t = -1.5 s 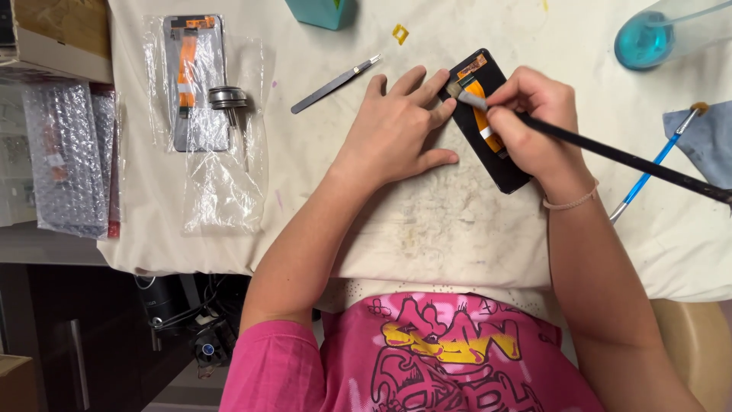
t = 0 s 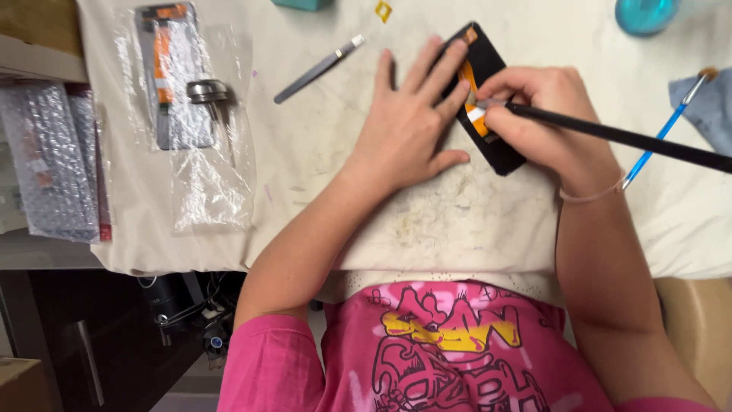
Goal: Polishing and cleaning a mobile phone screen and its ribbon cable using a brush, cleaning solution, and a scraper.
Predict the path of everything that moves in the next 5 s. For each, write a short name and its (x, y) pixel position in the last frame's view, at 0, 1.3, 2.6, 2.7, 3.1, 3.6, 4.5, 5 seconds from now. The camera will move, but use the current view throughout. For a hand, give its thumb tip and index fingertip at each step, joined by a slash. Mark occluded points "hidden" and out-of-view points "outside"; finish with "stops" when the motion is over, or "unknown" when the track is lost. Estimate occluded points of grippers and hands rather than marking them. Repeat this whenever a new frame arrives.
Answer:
long black-handled brush: (606, 134) (619, 63) outside outside (725, 155) stops
blue double-ended brush: (661, 135) (661, 135) (661, 135) (661, 135) (645, 146) (557, 170) (519, 103) (516, 92)
teal plastic bottle: (300, 5) (300, 5) (300, 5) (300, 5) (300, 5) outside (374, 25) (378, 31)
left hand: (471, 160)/(465, 79) (476, 141)/(465, 87) (454, 100)/(439, 28) (454, 101)/(439, 23) (444, 72)/(412, 1) outside (382, 40)/outside (376, 37)/outside
right hand: (496, 112)/(476, 101) (503, 118)/(487, 135) (713, 147)/(699, 189) (726, 144)/(725, 174) (621, 160)/(631, 187) (543, 194)/(534, 208) (526, 105)/(535, 83) (542, 134)/(534, 112)

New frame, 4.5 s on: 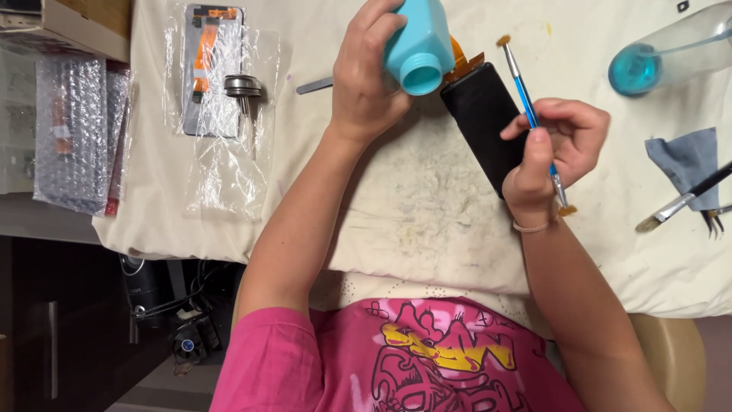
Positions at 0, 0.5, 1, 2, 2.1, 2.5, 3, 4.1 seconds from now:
blue double-ended brush: (534, 126) (535, 116) (596, 101) (542, 154) (525, 179) (507, 176) (484, 159) (477, 138)
teal plastic bottle: (419, 44) (420, 49) (417, 52) (439, 64) (437, 66) (449, 76) (456, 84) (486, 109)
left hand: (416, 61)/(401, 20) (409, 58)/(395, 19) (421, 57)/(385, 19) (442, 63)/(424, 26) (450, 80)/(423, 29) (458, 87)/(441, 46) (461, 99)/(448, 54) (477, 121)/(481, 80)
right hand: (541, 128)/(549, 111) (553, 152)/(547, 134) (596, 93)/(601, 85) (541, 158)/(548, 149) (519, 159)/(500, 174) (529, 197)/(498, 163) (495, 161)/(490, 154) (493, 137)/(506, 141)

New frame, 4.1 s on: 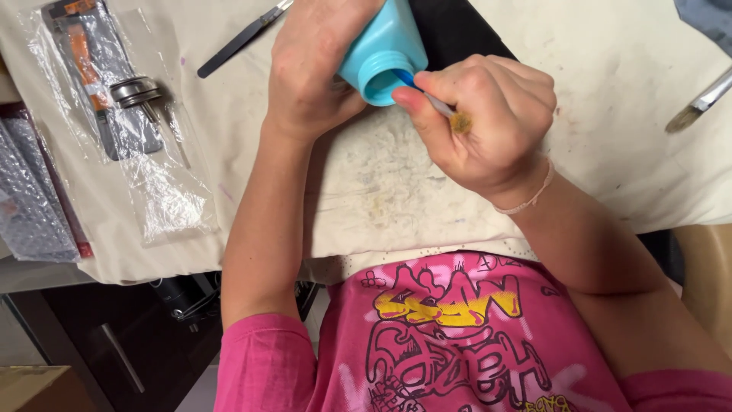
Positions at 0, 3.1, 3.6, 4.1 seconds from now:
black phone screen with orange ribbon cable: (463, 34) hidden hidden (475, 43)
blue double-ended brush: (409, 80) outside outside hidden
right hand: (401, 91)/(427, 88) outside/(453, 25) outside unknown

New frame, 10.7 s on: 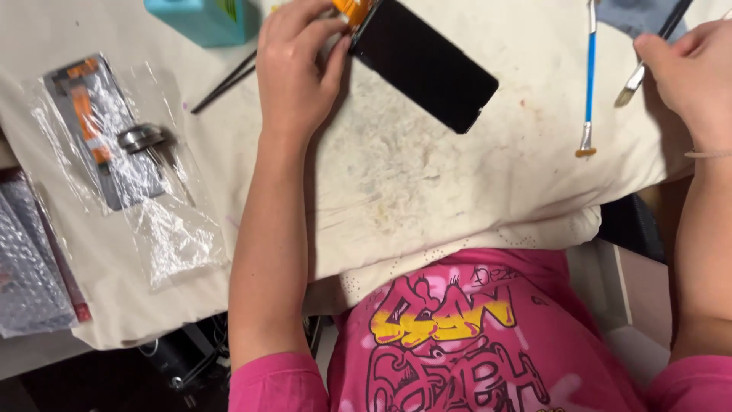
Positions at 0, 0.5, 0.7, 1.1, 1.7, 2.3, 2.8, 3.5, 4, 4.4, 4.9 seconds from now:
black phone screen with orange ribbon cable: (424, 64) (420, 68) (420, 70) (412, 72) (409, 75) (412, 75) (405, 50) (412, 74) (407, 54) (419, 21) (423, 26)
long black-handled brush: (672, 21) (679, 88) (590, 70) (498, 98) (484, 94) (489, 90) (488, 112) (492, 82) (503, 119) (528, 66) (529, 41)
left hand: (344, 36)/(344, 26) (344, 47)/(343, 37) (347, 56)/(346, 44) (350, 64)/(348, 46) (350, 63)/(348, 45) (349, 61)/(347, 42) (348, 59)/(350, 43) (348, 59)/(351, 43) (348, 56)/(349, 41) (351, 59)/(344, 31) (393, 72)/(359, 31)
right hand: (644, 37)/(671, 68) (625, 56)/(632, 65) (472, 47)/(481, 50) (413, 74)/(388, 64) (412, 65)/(393, 56) (421, 60)/(396, 42) (405, 83)/(377, 73) (428, 50)/(402, 44) (422, 91)/(398, 88) (454, 31)/(430, 21) (451, 16)/(427, 6)

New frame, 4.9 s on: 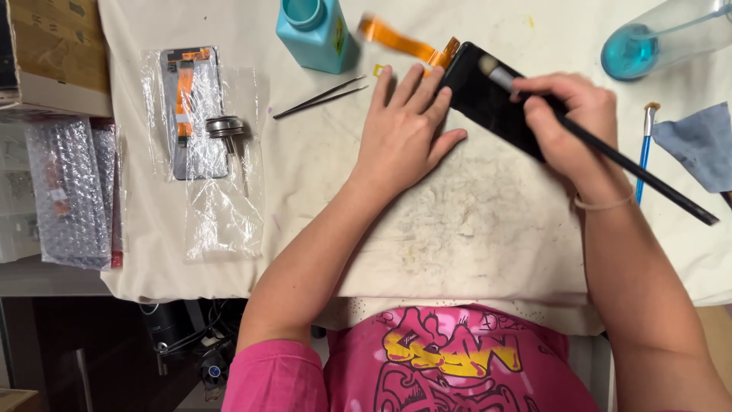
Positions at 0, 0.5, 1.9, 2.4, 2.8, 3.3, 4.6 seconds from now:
black phone screen with orange ribbon cable: (503, 101) (481, 113) stops
long black-handled brush: (597, 143) (548, 170) (606, 123) (604, 110) (595, 115) (583, 128) (585, 124)
left hand: (464, 131)/(446, 88) (462, 134)/(433, 74) (413, 98)/(421, 60) (491, 162)/(438, 80) (476, 179)/(440, 82) (459, 179)/(441, 83) (448, 178)/(452, 90)
right hand: (533, 101)/(513, 86) (497, 125)/(480, 112) (541, 92)/(538, 79) (541, 110)/(529, 107) (533, 114)/(525, 109) (524, 138)/(514, 133) (530, 141)/(517, 139)

